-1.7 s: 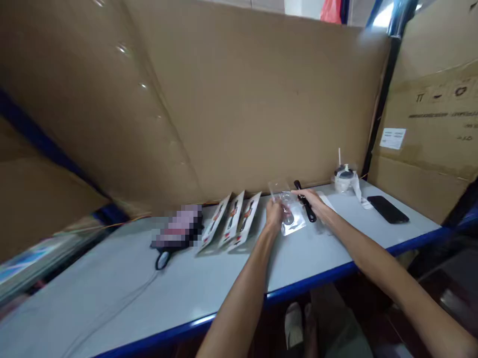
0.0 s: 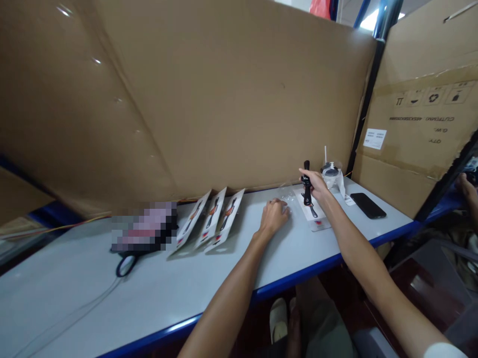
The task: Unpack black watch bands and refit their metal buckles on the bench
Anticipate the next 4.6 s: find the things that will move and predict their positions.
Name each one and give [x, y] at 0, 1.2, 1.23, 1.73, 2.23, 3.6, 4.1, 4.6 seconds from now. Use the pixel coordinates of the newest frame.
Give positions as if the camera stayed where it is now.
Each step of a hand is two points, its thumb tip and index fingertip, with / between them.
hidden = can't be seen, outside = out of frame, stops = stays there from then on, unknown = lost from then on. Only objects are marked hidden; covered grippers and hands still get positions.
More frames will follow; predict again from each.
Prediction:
black watch band: [307, 183] [260, 215] [261, 215] [260, 213] [262, 213] [261, 211] [261, 212] [264, 214]
clear plastic blister tray: [286, 202] [299, 195] stops
left hand: [287, 211]/[289, 208] [264, 211]/[265, 222] [264, 212]/[265, 223] [264, 213]/[263, 222] stops
right hand: [299, 170]/[302, 176] [257, 203]/[259, 207] [257, 203]/[259, 206] [253, 205]/[262, 216] [255, 205]/[263, 217] [260, 213]/[257, 212] [263, 213]/[259, 213] [266, 211]/[261, 216]

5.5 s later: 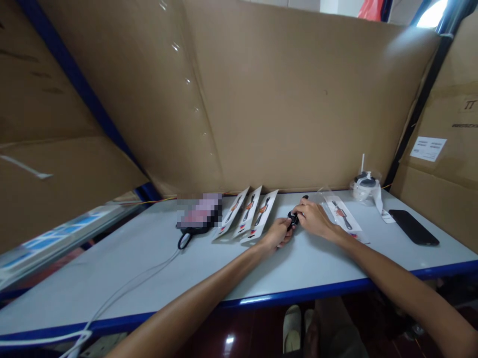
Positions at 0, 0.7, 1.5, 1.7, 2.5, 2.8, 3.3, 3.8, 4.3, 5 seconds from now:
right hand: [300, 213]/[292, 215] [299, 213]/[289, 218] [301, 213]/[291, 218] [302, 212]/[293, 216] [299, 212]/[289, 214] [290, 213]/[292, 213] [296, 214]/[289, 215] stops

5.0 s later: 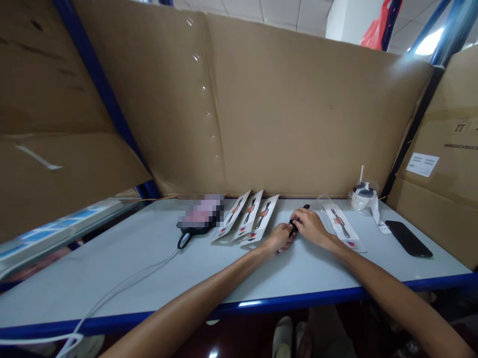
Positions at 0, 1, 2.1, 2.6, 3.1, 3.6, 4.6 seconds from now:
black watch band: [294, 228] [292, 218] [305, 219] [316, 224] [300, 222] stops
clear plastic blister tray: [330, 211] [330, 211] [330, 211] [330, 211] [330, 211] [330, 211] [329, 221]
small black buckle cap: hidden hidden hidden [304, 216] [316, 215] [310, 228] [310, 228]
left hand: [293, 226]/[293, 233] [288, 222]/[290, 229] [293, 221]/[288, 230] [304, 225]/[298, 240] [295, 227]/[290, 228] [299, 231]/[295, 228] [295, 229]/[295, 224]
right hand: [296, 220]/[291, 222] [303, 217]/[299, 216] unknown

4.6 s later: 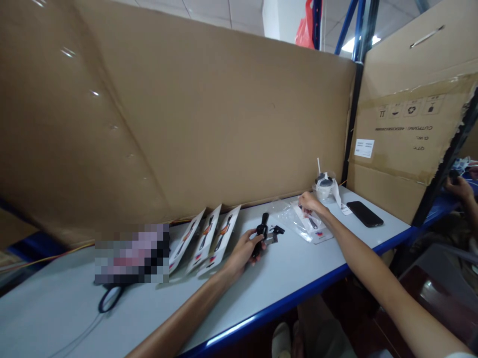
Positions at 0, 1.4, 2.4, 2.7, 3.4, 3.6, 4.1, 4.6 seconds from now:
clear plastic blister tray: [299, 217] [310, 211] stops
white printed backing card: [314, 225] [328, 208] [321, 208] stops
white printed backing card: [221, 239] [228, 224] [241, 237] [242, 229] [245, 207] [240, 217] [233, 217] [230, 218]
left hand: [263, 235]/[263, 231] [249, 233]/[251, 230] [246, 240]/[236, 220] unknown
right hand: [298, 201]/[300, 210] [300, 190]/[302, 191] [273, 215]/[273, 219] [271, 218]/[271, 222] [252, 222]/[259, 230] [251, 224]/[260, 233] [248, 236]/[257, 235] [248, 237]/[261, 234]

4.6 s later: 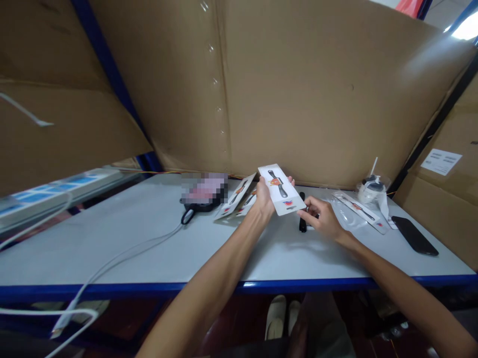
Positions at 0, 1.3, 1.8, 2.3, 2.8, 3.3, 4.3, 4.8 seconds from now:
white printed backing card: [281, 189] [290, 192] [288, 209] [295, 211] [335, 254] [387, 221] [361, 221] [361, 221]
black watch band: hidden hidden [277, 170] [277, 172] [274, 181] [276, 181] [296, 192] [307, 198]
clear plastic blister tray: hidden hidden [279, 169] [281, 171] [278, 177] [279, 178] [292, 188] [300, 191]
left hand: [264, 175]/[282, 171] [279, 183]/[294, 180] [270, 174]/[293, 173] [272, 176]/[293, 175] [264, 176]/[285, 172] [263, 176]/[285, 171] [288, 179]/[303, 183] [309, 189]/[306, 184]
right hand: [296, 212]/[307, 213] [302, 211]/[293, 214] [308, 247]/[299, 246] [306, 231]/[304, 245] [380, 302]/[375, 322] [408, 241]/[403, 243] [290, 182]/[289, 185] [299, 182]/[297, 186]

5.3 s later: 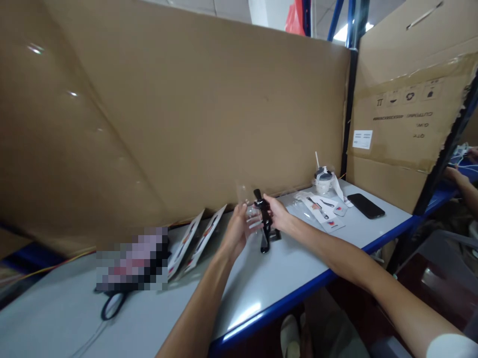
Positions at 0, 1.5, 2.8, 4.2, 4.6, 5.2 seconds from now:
black watch band: [264, 211] [251, 246] [245, 243] [245, 243] [246, 243] [242, 242]
clear plastic blister tray: [250, 211] [214, 201] hidden [306, 203] stops
left hand: [248, 202]/[249, 200] [226, 196]/[224, 195] [231, 202]/[235, 204] [231, 203]/[234, 204] [224, 210]/[227, 202] [217, 208]/[218, 198]
right hand: [262, 197]/[259, 204] [241, 235]/[240, 233] unknown

